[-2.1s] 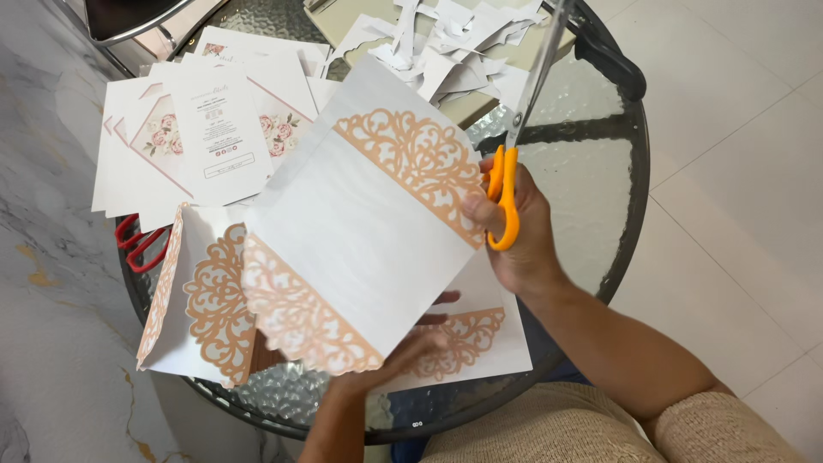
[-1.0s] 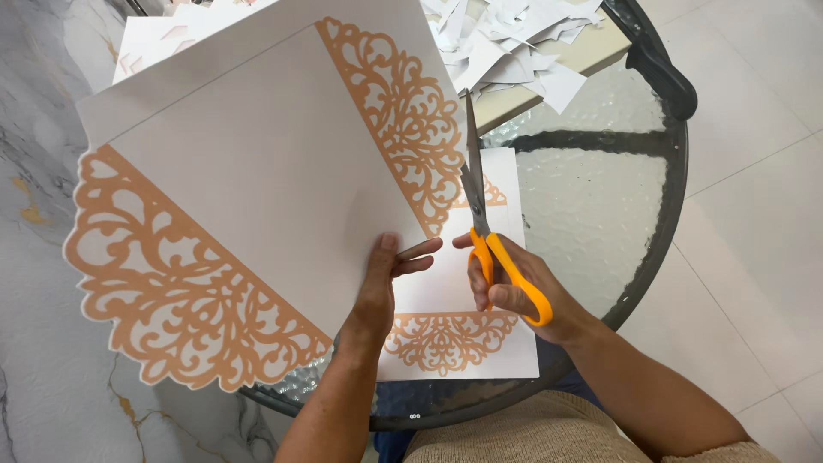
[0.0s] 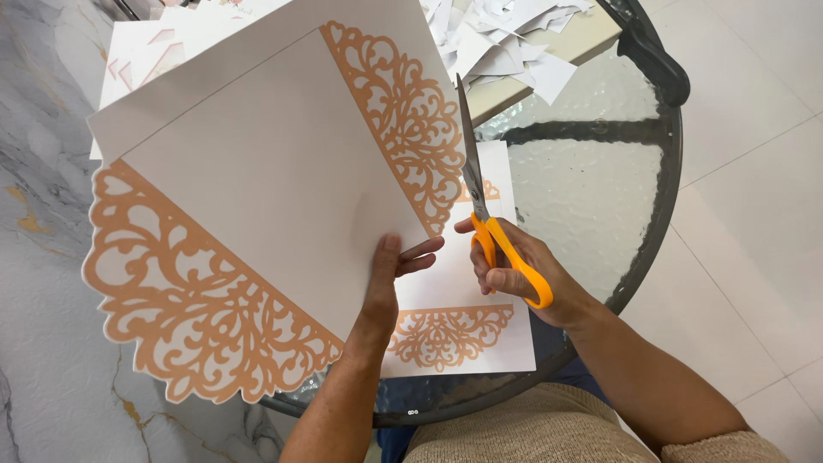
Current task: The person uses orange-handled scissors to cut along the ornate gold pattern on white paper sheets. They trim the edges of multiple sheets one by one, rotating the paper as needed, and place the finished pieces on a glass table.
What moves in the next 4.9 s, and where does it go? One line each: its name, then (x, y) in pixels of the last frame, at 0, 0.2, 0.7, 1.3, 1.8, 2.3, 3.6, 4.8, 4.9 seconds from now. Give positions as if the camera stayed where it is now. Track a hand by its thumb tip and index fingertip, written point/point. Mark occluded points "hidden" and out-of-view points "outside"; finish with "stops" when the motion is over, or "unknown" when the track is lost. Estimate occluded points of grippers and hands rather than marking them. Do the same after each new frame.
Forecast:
orange-handled scissors: (481, 212) (481, 212) (482, 211) (483, 212) (487, 216) (491, 220) (506, 220) (517, 221) (517, 221)
white sheet with two gold lace patterns: (273, 203) (275, 204) (278, 208) (281, 211) (272, 199) (265, 181) (262, 173) (287, 171) (286, 171)
left hand: (396, 237)/(428, 235) (395, 237)/(429, 238) (405, 239)/(435, 241) (413, 242)/(438, 244) (397, 242)/(429, 248) (393, 239)/(426, 254) (388, 248)/(406, 268) (399, 253)/(417, 273) (399, 251)/(419, 273)
right hand: (491, 279)/(465, 225) (489, 279)/(465, 227) (490, 276)/(467, 226) (490, 277)/(470, 229) (492, 278)/(474, 233) (498, 282)/(480, 234) (525, 289)/(496, 234) (560, 291)/(504, 240) (561, 291)/(504, 242)

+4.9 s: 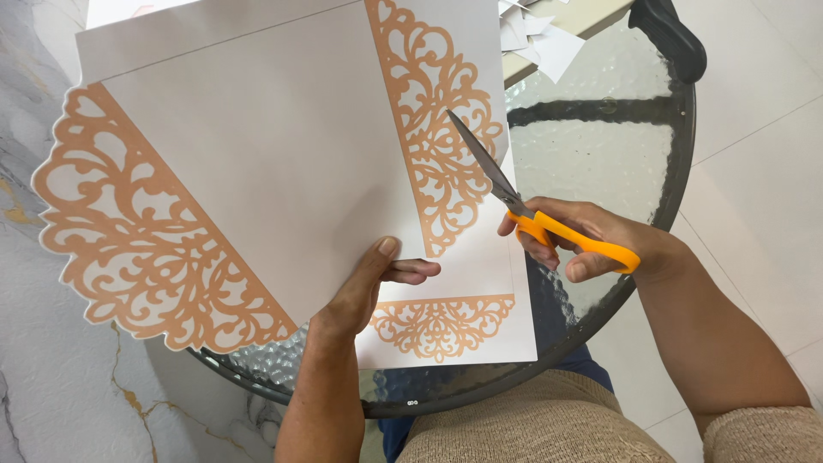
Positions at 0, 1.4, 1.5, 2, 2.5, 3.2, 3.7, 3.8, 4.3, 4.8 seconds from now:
orange-handled scissors: (521, 211) (558, 185) (575, 179) (590, 182) (598, 182) (584, 165) (578, 168) (579, 168) (577, 170) (576, 188)
white sheet with two gold lace patterns: (276, 162) (366, 147) (381, 131) (424, 173) (441, 182) (466, 209) (465, 210) (464, 210) (460, 213) (437, 217)
left hand: (396, 244)/(418, 266) (391, 272)/(400, 268) (331, 262)/(343, 228) (343, 273)/(323, 237) (379, 292)/(368, 274) (434, 323)/(439, 329) (432, 321)/(437, 325) (430, 321)/(436, 323) (425, 322)/(429, 321) (406, 326)/(413, 333)
right hand: (566, 286)/(507, 233) (582, 257)/(521, 207) (607, 254)/(539, 197) (592, 250)/(569, 225) (584, 240)/(559, 209) (575, 229)/(549, 189) (572, 225)/(550, 185) (572, 230)/(551, 186) (575, 232)/(553, 184) (572, 242)/(558, 218)

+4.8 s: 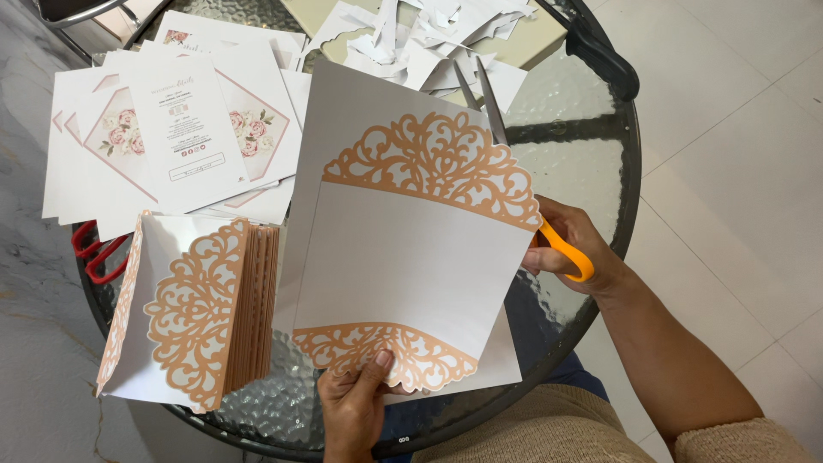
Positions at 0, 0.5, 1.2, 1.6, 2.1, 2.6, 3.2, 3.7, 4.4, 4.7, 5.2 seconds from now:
orange-handled scissors: (529, 208) (503, 227) (512, 264) (519, 270) (520, 268) (517, 270) (514, 264) (522, 263) (555, 268) stops
white sheet with two gold lace patterns: (405, 247) (370, 259) (327, 275) (340, 268) (335, 275) (331, 280) (339, 271) (326, 261) (335, 254) (339, 253) (345, 250)
left hand: (385, 359)/(393, 366) (335, 365)/(338, 378) (242, 359)/(233, 382) (248, 351)/(224, 367) (237, 366)/(215, 382) (236, 377)/(215, 395) (251, 364)/(230, 379) (227, 349)/(203, 372) (209, 321)/(177, 333) (211, 306)/(179, 310) (222, 304)/(190, 305)
right hand: (532, 260)/(517, 238) (512, 283)/(503, 258) (535, 328)/(496, 290) (554, 337)/(501, 295) (559, 336)/(499, 293) (554, 339)/(496, 294) (544, 334)/(500, 294) (552, 330)/(506, 280) (603, 329)/(544, 266) (606, 327)/(549, 280) (604, 325)/(544, 285)

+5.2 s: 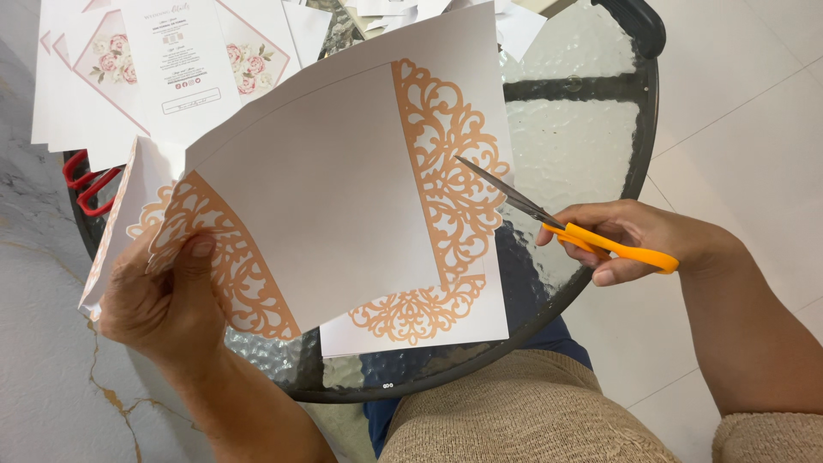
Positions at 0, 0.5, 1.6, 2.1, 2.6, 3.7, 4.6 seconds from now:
orange-handled scissors: (553, 223) (552, 218) (541, 194) stops
white sheet with two gold lace patterns: (334, 193) (347, 199) (371, 189) (372, 194) (359, 194) (351, 190) (362, 191)
left hand: (204, 236)/(169, 233) (231, 247)/(199, 247) (278, 264)/(252, 261) (282, 268)/(257, 268) (265, 268)/(237, 269) (246, 261)/(218, 262) (263, 267)/(224, 275)
right hand: (594, 285)/(538, 244) (601, 278)/(527, 247) (560, 261)/(543, 247) (544, 260)/(528, 233) (543, 263)/(531, 236) (557, 270)/(514, 221) (551, 265)/(532, 234)

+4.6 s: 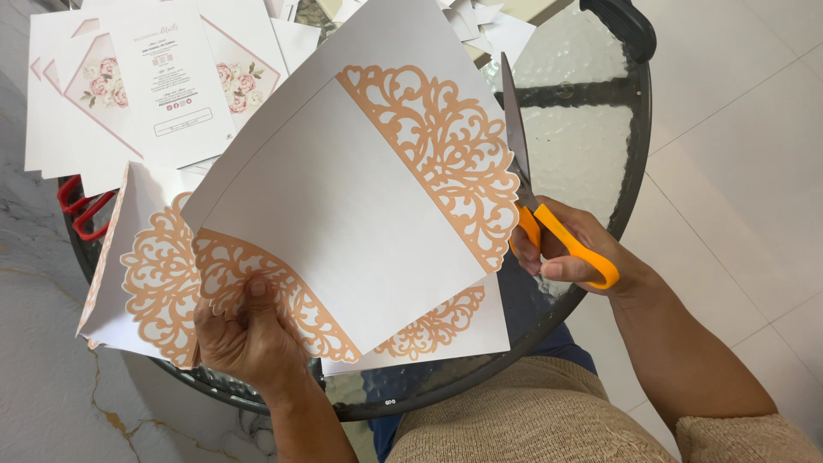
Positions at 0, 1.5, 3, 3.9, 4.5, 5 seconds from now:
orange-handled scissors: (530, 202) (541, 206) (538, 199) (533, 164) (516, 156) (507, 157)
white sheet with two gold lace patterns: (355, 203) (346, 209) (361, 218) (413, 220) (431, 225) (427, 223)
left hand: (258, 284)/(217, 294) (244, 279)/(209, 285) (266, 296)/(239, 298) (351, 329)/(278, 295) (391, 326)/(345, 295) (389, 325)/(347, 299)
right hand: (546, 272)/(526, 241) (561, 271)/(521, 220) (557, 265)/(537, 239) (536, 236)/(497, 200) (534, 234)/(508, 206) (517, 224)/(487, 186)

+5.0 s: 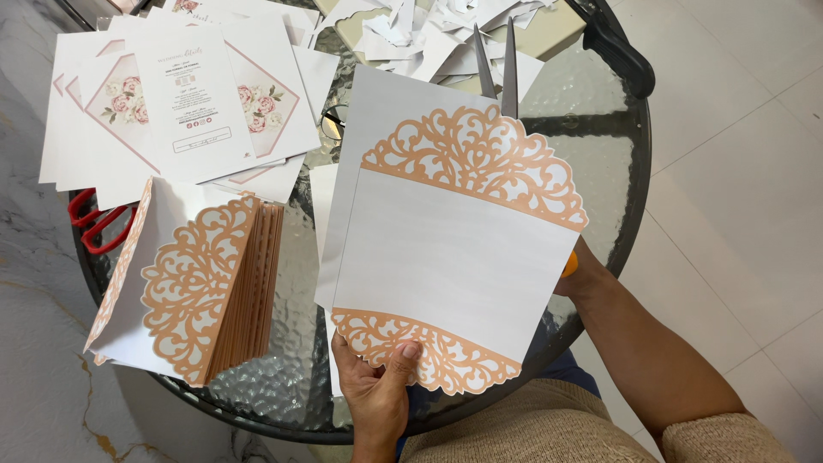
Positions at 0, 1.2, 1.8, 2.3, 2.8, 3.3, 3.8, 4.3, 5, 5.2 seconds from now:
orange-handled scissors: (527, 183) (518, 210) (554, 177) (545, 176) (470, 218) (474, 157) (479, 247) (469, 239) stops
white sheet with two gold lace patterns: (447, 244) (396, 255) (414, 262) (365, 217) (259, 234) (229, 248) (229, 271) (256, 277) (266, 281) (268, 277)
left hand: (410, 345)/(366, 318) (348, 356)/(308, 337) (343, 361)/(280, 307) (435, 370)/(421, 289) (358, 291)/(377, 286) (333, 296)/(357, 279) (342, 300)/(347, 289) (357, 298)/(374, 289) (363, 298)/(385, 290) (368, 301)/(388, 296)
right hand: (538, 246)/(506, 210) (532, 267)/(507, 239) (535, 257)/(548, 229) (499, 246)/(507, 211) (461, 292)/(448, 247) (489, 271)/(434, 187) (502, 318)/(464, 262) (492, 317)/(453, 259) stops

